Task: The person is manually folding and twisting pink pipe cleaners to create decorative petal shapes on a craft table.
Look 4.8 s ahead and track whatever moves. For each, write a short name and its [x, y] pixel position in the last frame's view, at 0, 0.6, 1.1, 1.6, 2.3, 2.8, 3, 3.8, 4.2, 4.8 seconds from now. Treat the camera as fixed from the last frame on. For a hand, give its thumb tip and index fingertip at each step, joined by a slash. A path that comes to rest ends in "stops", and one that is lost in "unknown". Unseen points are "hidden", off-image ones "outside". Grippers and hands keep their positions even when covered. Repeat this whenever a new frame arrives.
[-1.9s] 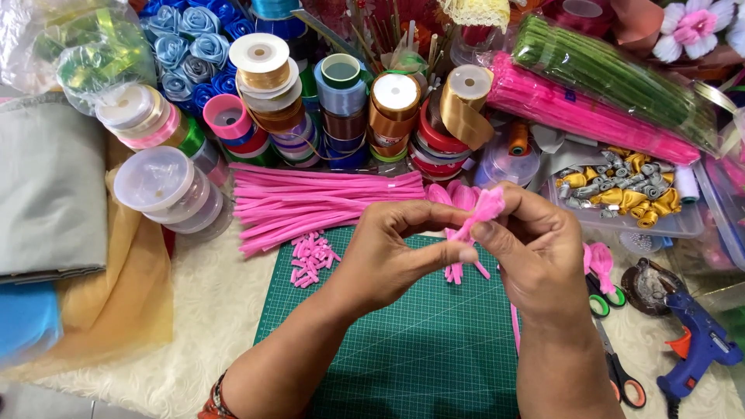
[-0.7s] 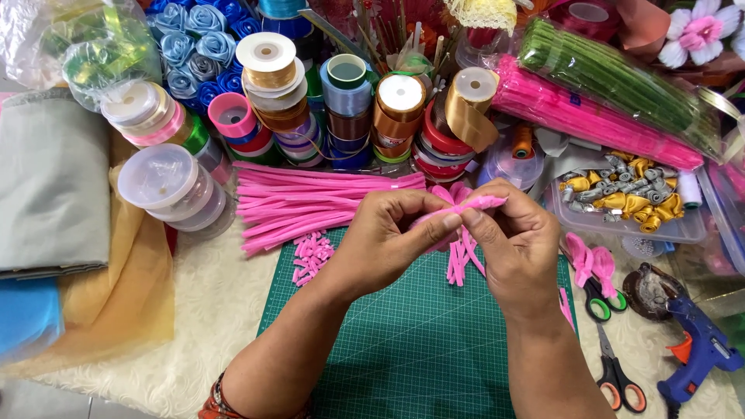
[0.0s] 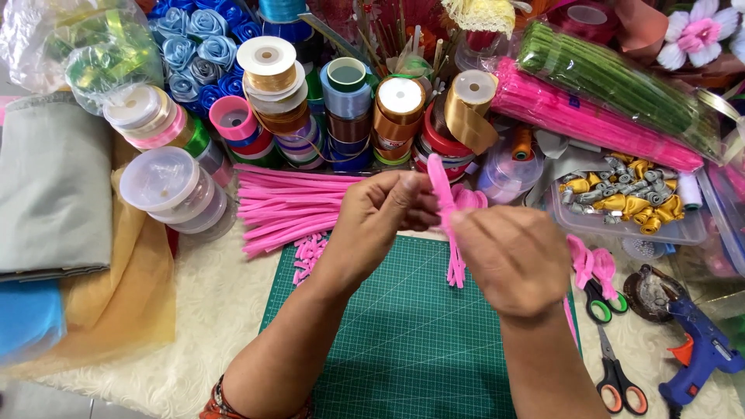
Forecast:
pink pipe cleaner petal: [443, 196] [458, 199] [462, 198] [451, 201] [453, 207] [452, 206] [453, 208] [452, 206] [448, 204] [446, 202]
left hand: [417, 175]/[440, 185] [458, 210]/[458, 199] [460, 207]/[458, 201] [457, 207]/[457, 202] [454, 211]/[457, 210] [448, 215]/[449, 212] [452, 213]/[454, 212] [448, 212]/[450, 211] [442, 213]/[447, 212] [439, 212]/[445, 206]
right hand: [459, 225]/[449, 224] [454, 199]/[457, 201] [461, 197]/[463, 202] [463, 196]/[465, 198] [463, 211]/[456, 217] [464, 211]/[462, 218] [461, 222]/[460, 226] [463, 211]/[460, 213] [462, 212]/[456, 222] [462, 209]/[458, 216]

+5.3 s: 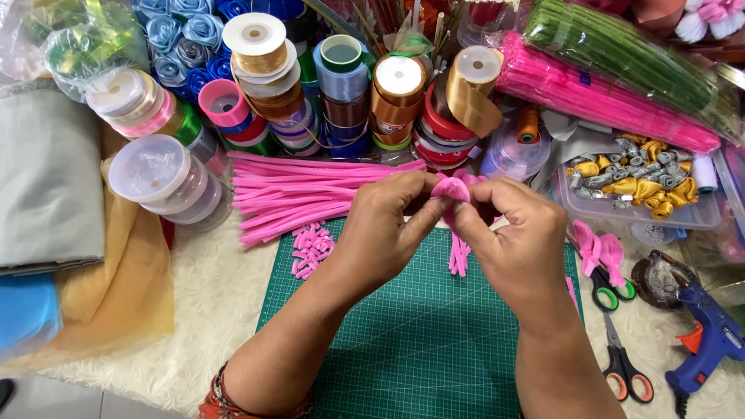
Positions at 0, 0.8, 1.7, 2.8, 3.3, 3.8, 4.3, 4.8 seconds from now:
pink pipe cleaner petal: [451, 192] [452, 191] [461, 193] [466, 194] [468, 198] [463, 200] [472, 191] [478, 195]
left hand: [446, 194]/[453, 194] [444, 196]/[447, 192] [450, 202]/[450, 201] [445, 197]/[454, 199] [442, 205]/[444, 206] [439, 200]/[442, 204] [473, 221]/[459, 178] [467, 208]/[471, 212]
right hand: [459, 198]/[457, 206] [470, 196]/[463, 207] [475, 193]/[465, 203] [454, 197]/[454, 199] [474, 192]/[465, 196] [456, 194]/[452, 199] [468, 186]/[463, 186] [476, 183]/[485, 179]

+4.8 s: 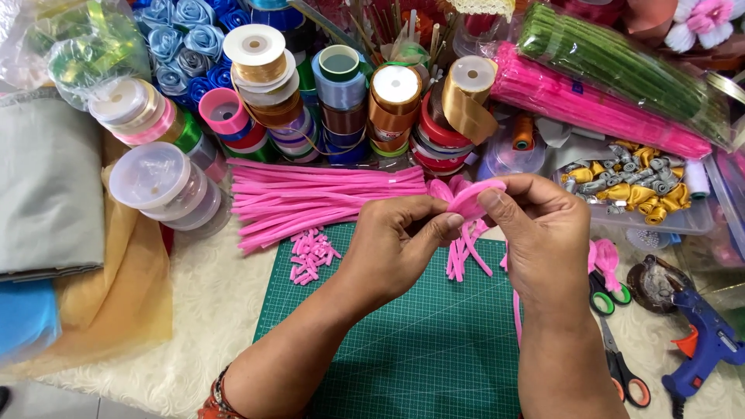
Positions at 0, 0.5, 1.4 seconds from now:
left hand: [462, 213]/[466, 217] [456, 208]/[454, 225] [466, 220]/[456, 238]

